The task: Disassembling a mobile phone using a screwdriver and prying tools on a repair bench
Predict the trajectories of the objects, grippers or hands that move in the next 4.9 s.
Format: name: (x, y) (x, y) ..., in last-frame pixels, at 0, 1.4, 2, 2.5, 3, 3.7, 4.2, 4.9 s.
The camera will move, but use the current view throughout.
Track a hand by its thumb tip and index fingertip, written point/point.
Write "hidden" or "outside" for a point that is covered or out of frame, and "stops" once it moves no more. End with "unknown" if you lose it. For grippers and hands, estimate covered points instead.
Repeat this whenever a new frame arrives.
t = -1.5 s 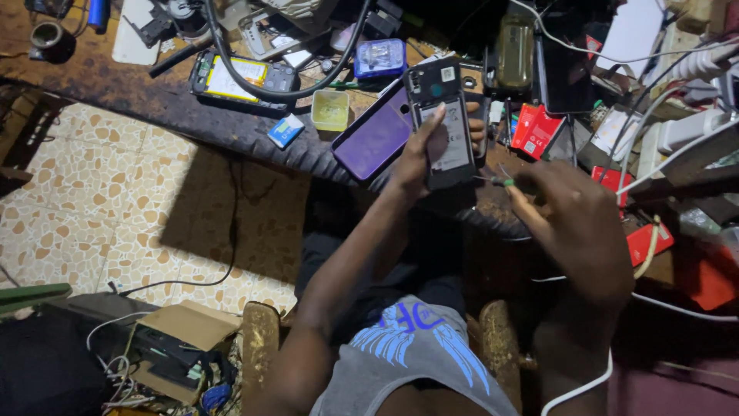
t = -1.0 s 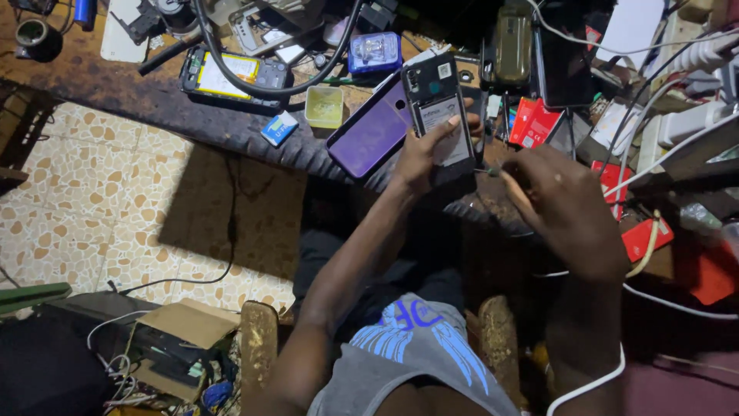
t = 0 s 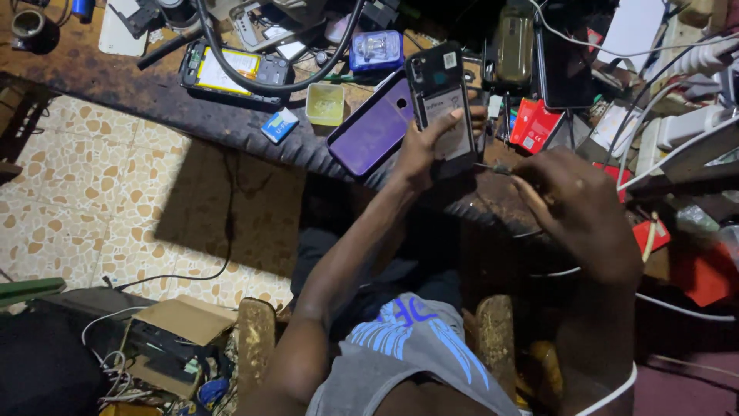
black smartphone with exposed battery: (441, 109) (452, 97) (454, 85) (458, 82) (459, 80) (481, 75) (488, 73) (481, 78)
green-handled screwdriver: (506, 170) (512, 171) (501, 167) (506, 168) (551, 137) (519, 78) (518, 84) (520, 86)
left hand: (459, 114)/(475, 105) (406, 97)/(482, 88) (427, 102)/(479, 83) (435, 101)/(482, 78) (453, 106)/(447, 60) (486, 129)/(467, 64) (486, 139)/(468, 66) (494, 141)/(470, 65)
right hand: (516, 183)/(519, 176) (513, 174)/(519, 168) (498, 174)/(507, 168) (522, 182)/(518, 175) (557, 157)/(562, 135) (493, 97)/(491, 97) (492, 98)/(493, 102) (499, 100)/(497, 112)

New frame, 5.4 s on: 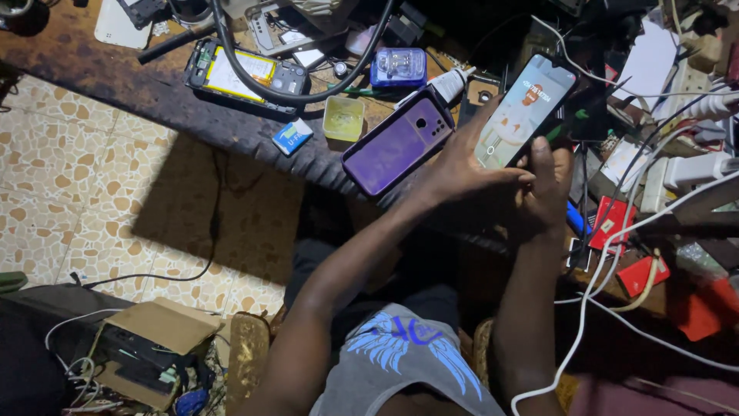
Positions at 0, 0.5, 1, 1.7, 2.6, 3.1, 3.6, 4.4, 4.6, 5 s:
black smartphone with exposed battery: (524, 113) (523, 112) (524, 113) (525, 114) (528, 115) (527, 116) (527, 115) (528, 116) (530, 117) (506, 105)
green-handled screwdriver: (561, 127) (561, 129) (561, 129) (561, 134) (562, 135) (563, 134) (562, 135) (568, 133) (583, 132) (561, 175)
left hand: (525, 180)/(506, 96) (525, 180)/(501, 93) (526, 176)/(503, 92) (525, 177)/(499, 91) (531, 180)/(501, 87) (527, 183)/(497, 90) (526, 181)/(498, 90) (527, 182)/(500, 89) (528, 180)/(501, 87) (515, 148)/(510, 99)
right hand: (532, 140)/(519, 156) (529, 138)/(519, 141) (532, 134)/(525, 136) (536, 136)/(526, 143) (542, 133)/(532, 137) (541, 142)/(531, 147) (543, 139)/(532, 144) (549, 143)/(541, 151) (570, 137)/(565, 141) (562, 187)/(572, 169)

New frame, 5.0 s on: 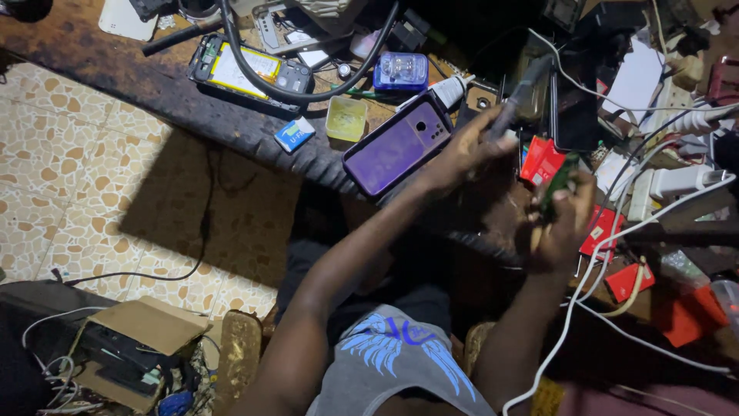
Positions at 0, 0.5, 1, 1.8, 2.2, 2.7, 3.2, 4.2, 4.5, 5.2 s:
black smartphone with exposed battery: (510, 110) (504, 104) (503, 107) (500, 106) (502, 106) (506, 109) (510, 113) (516, 106) (510, 106) (564, 114)
green-handled screwdriver: (560, 180) (563, 229) (529, 202) (554, 205) (536, 203) (535, 199) (538, 192) (548, 199) (542, 197) (565, 216)
left hand: (518, 151)/(513, 105) (474, 103)/(540, 113) (470, 107)/(539, 117) (475, 111)/(538, 112) (479, 113)/(538, 112) (482, 118)/(538, 116) (489, 122)/(538, 120) (503, 130)/(538, 118) (497, 128)/(533, 114) (561, 175)/(531, 93)
right hand: (560, 191)/(570, 174) (581, 238)/(590, 237) (540, 209)/(548, 204) (569, 214)/(577, 207) (549, 214)/(558, 206) (549, 206)/(556, 198) (551, 206)/(547, 197) (564, 215)/(567, 198) (562, 210)/(562, 198) (573, 191)/(570, 195)

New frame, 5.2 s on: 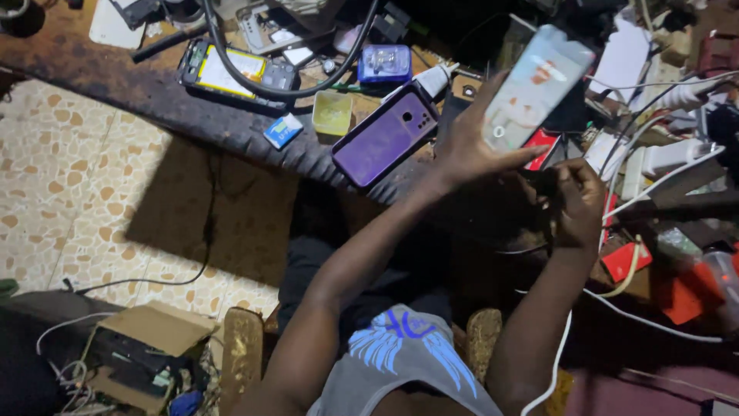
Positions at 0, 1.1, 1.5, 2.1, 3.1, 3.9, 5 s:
black smartphone with exposed battery: (538, 90) (501, 74) (493, 76) (496, 75) (500, 76) (458, 67) (447, 63)
green-handled screwdriver: (552, 194) (520, 156) (521, 159) (479, 147) (478, 158) (495, 160) (487, 145)
left hand: (539, 150)/(507, 72) (482, 83)/(527, 86) (470, 80)/(522, 83) (482, 85)/(516, 88) (500, 94)/(501, 105) (447, 74)/(484, 67) (423, 71)/(489, 58)
right hand: (558, 169)/(556, 173) (529, 165)/(546, 157) (533, 170)/(546, 159) (484, 151)/(483, 136) (480, 147)/(487, 141) (498, 172)/(497, 156) (483, 159)/(482, 153)

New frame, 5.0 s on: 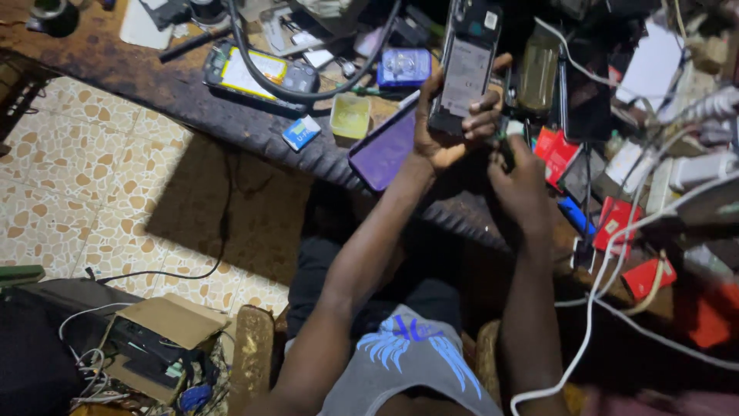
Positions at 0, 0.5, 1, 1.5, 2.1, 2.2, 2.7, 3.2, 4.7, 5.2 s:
black smartphone with exposed battery: (466, 65) (473, 72) (486, 74) (492, 73) (500, 78) (503, 80) (506, 80) (502, 78) (500, 76) (508, 77)
green-handled screwdriver: (503, 149) (548, 175) (539, 175) (541, 175) (537, 176) (539, 176) (538, 172) (540, 174) (580, 154) (499, 160)
left hand: (442, 72)/(509, 61) (439, 79)/(517, 63) (455, 81)/(527, 66) (460, 80)/(528, 69) (474, 89)/(531, 72) (484, 98)/(531, 74) (496, 110)/(527, 81) (490, 94)/(527, 76) (496, 86)/(520, 88) (508, 92)/(510, 118)
right hand: (500, 163)/(498, 157) (551, 188)/(560, 175) (554, 186)/(560, 184) (554, 184)/(561, 182) (554, 184)/(561, 183) (554, 180)/(560, 182) (554, 183)/(558, 179) (555, 186)/(559, 169) (571, 172)/(573, 158) (494, 158)/(496, 146)

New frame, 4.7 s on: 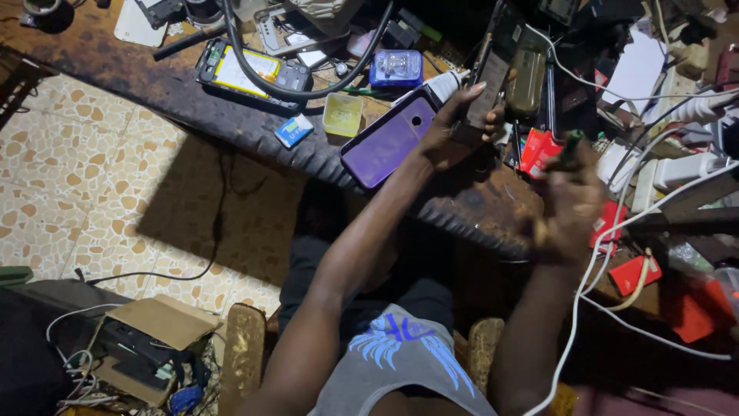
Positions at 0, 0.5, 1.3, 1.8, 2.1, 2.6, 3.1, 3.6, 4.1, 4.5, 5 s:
black smartphone with exposed battery: (490, 74) (497, 75) (498, 76) (493, 77) (493, 78) (501, 81) (504, 81) (462, 65) (469, 68) (475, 76) (480, 78)
green-handled screwdriver: (568, 150) (491, 158) (486, 150) (487, 147) (496, 150) (488, 153) (485, 148) (493, 157) (509, 162) (502, 177) (522, 154)
left hand: (485, 83)/(509, 86) (497, 89)/(500, 115) (491, 101)/(501, 112) (485, 91)/(500, 102) (483, 83)/(501, 100) (497, 100)/(486, 130) (497, 104)/(494, 117) (444, 70)/(488, 63) (448, 74)/(498, 66) (458, 80)/(503, 73) (457, 79)/(518, 80)
right hand: (559, 168)/(561, 155) (485, 156)/(487, 144) (486, 165)/(485, 145) (482, 158)/(487, 144) (481, 153)/(482, 147) (481, 163)/(484, 144) (475, 160)/(486, 148) (483, 166)/(490, 168) (492, 163)/(504, 155) (506, 184)/(514, 176) (525, 163)/(530, 141)

